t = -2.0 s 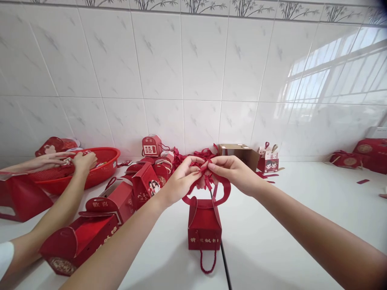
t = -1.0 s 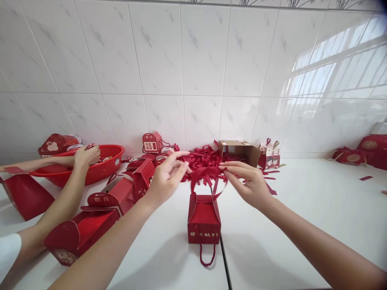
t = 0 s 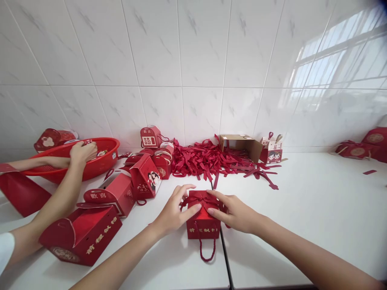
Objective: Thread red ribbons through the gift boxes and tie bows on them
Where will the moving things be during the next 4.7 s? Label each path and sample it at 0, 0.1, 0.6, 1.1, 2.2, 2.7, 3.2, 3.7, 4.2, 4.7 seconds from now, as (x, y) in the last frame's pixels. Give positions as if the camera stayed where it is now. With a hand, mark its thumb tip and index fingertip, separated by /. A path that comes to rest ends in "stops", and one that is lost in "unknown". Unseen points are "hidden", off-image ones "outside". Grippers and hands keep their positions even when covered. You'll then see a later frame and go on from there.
red gift box with cord handle: (203, 217) (204, 217) (203, 217) (203, 215) (205, 220) (207, 221) (208, 220) (211, 224) stops
red satin ribbon: (203, 201) (203, 200) (203, 200) (203, 201) (206, 200) (206, 201) (208, 201) (210, 206) (208, 208) (207, 208)
left hand: (199, 204)/(197, 191) (203, 209)/(201, 191) (204, 207)/(202, 195) (198, 202)/(190, 188) (201, 202)/(207, 201) (201, 207)/(208, 204) (203, 206)/(208, 206) (211, 209)/(211, 212) (193, 208)/(193, 210) (200, 199)/(199, 210)
right hand: (211, 211)/(204, 193) (210, 211)/(204, 194) (209, 211)/(203, 200) (222, 196)/(228, 200) (208, 199)/(209, 205) (209, 208)/(210, 210) (210, 209)/(213, 208) (214, 215)/(216, 215) (224, 209)/(224, 211) (226, 207)/(225, 209)

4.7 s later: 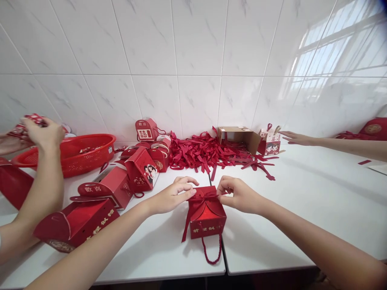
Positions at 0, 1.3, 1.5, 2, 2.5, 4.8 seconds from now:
red gift box with cord handle: (207, 214) (206, 214) (206, 215) (203, 214) (273, 215) hidden
red satin ribbon: (203, 200) (203, 199) (203, 199) (201, 199) (283, 207) hidden
left hand: (195, 191)/(194, 202) (195, 194)/(191, 204) (192, 195)/(188, 204) (190, 195)/(187, 205) (193, 206)/(193, 186) (158, 228)/(155, 205)
right hand: (221, 198)/(220, 201) (227, 199)/(224, 200) (229, 201)/(228, 204) (221, 220)/(210, 191) (291, 221)/(277, 191) (222, 163)/(226, 155)

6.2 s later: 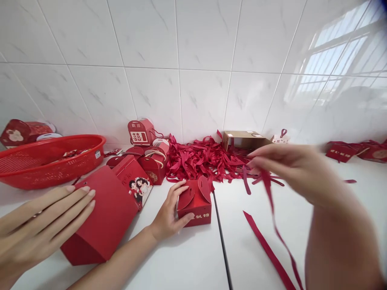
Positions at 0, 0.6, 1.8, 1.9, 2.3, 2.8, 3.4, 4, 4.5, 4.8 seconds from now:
small red gift box with petal flaps: (194, 204) (202, 212) (202, 213) (202, 213) (204, 218) (203, 220) (210, 219) (214, 217) (206, 213) (208, 216)
red satin ribbon: (278, 234) (252, 248) (247, 252) (247, 252) (247, 250) (252, 249) (245, 229) (307, 212) (246, 207) (224, 207)
left hand: (191, 212)/(188, 188) (199, 226)/(196, 196) unknown
right hand: (257, 160)/(251, 160) (219, 194)/(220, 192) (214, 193)/(206, 189) (213, 193)/(205, 183) (214, 197)/(203, 189) (225, 194)/(224, 199) (285, 155)/(277, 162) unknown

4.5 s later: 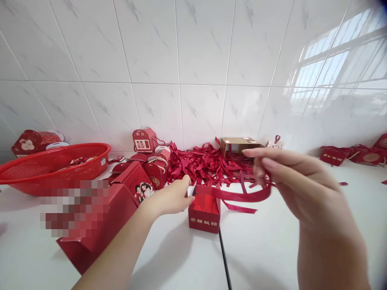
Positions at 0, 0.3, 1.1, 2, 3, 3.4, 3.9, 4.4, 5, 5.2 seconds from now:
small red gift box with petal flaps: (205, 211) (207, 213) (208, 215) (209, 213) (206, 213) (206, 214) (205, 214) (201, 215) (202, 248) (203, 248)
red satin ribbon: (233, 196) (221, 205) (206, 196) (206, 192) (207, 192) (206, 192) (206, 194) (202, 195) (202, 225) (202, 223)
left hand: (194, 197)/(189, 193) (195, 194)/(192, 194) (192, 192)/(192, 197) (161, 154)/(164, 149) (193, 189)/(182, 194) (194, 186)/(176, 198) (177, 147)/(186, 153) (179, 153)/(176, 141) (168, 155)/(170, 155) (165, 156)/(168, 163)
right hand: (264, 161)/(249, 153) (205, 186)/(197, 174) (199, 190)/(189, 180) (223, 194)/(229, 196) (224, 194)/(240, 196) (229, 196)/(244, 197) (233, 154)/(223, 163) (237, 151)/(243, 133) (242, 158)/(241, 161) (240, 163)/(237, 165)

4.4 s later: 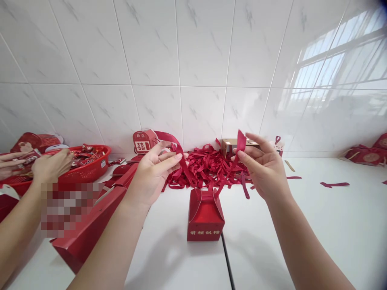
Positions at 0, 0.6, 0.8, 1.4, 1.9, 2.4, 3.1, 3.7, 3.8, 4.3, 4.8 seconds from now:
small red gift box with petal flaps: (205, 217) (209, 253) (210, 252) (221, 254) (209, 244) (206, 239) (207, 240) (208, 267) (208, 267) (208, 267) (203, 254)
red satin ribbon: (206, 197) (208, 229) (209, 227) (221, 231) (212, 219) (207, 216) (208, 180) (205, 180) (204, 191) (204, 218) (201, 220)
left hand: (182, 156)/(179, 143) (173, 157)/(175, 158) (170, 159)/(173, 166) (184, 169)/(188, 178) (161, 150)/(166, 158) (174, 149)/(177, 166) (212, 180)/(212, 194) (200, 186)/(204, 184) (180, 187)/(184, 188) (159, 210)/(162, 209) (186, 217)/(185, 207)
right hand: (241, 153)/(246, 134) (247, 160)/(245, 163) (245, 165)/(242, 167) (269, 149)/(266, 154) (280, 142)/(273, 147) (252, 150)/(252, 156) (215, 169)/(208, 176) (225, 182)/(210, 174) (240, 185)/(229, 184) (264, 200)/(257, 190) (214, 221)/(212, 206)

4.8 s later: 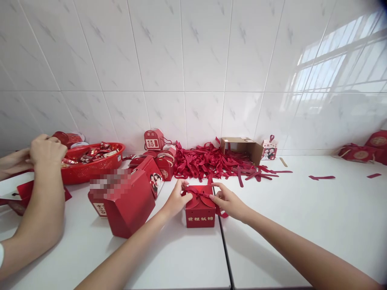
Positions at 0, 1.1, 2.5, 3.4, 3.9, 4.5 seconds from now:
small red gift box with petal flaps: (200, 208) (203, 228) (204, 217) (208, 228) stops
red satin ribbon: (200, 195) (203, 213) (207, 190) (209, 207) (208, 206) (207, 209)
left hand: (189, 194)/(188, 187) (184, 219)/(190, 222) (198, 192)/(209, 189) (203, 205)/(212, 210) (203, 209)/(207, 213) (201, 203)/(197, 211)
right hand: (210, 195)/(210, 187) (240, 205)/(230, 215) (209, 193)/(209, 199) (211, 213)/(214, 214) (213, 214)/(211, 215) (224, 203)/(225, 209)

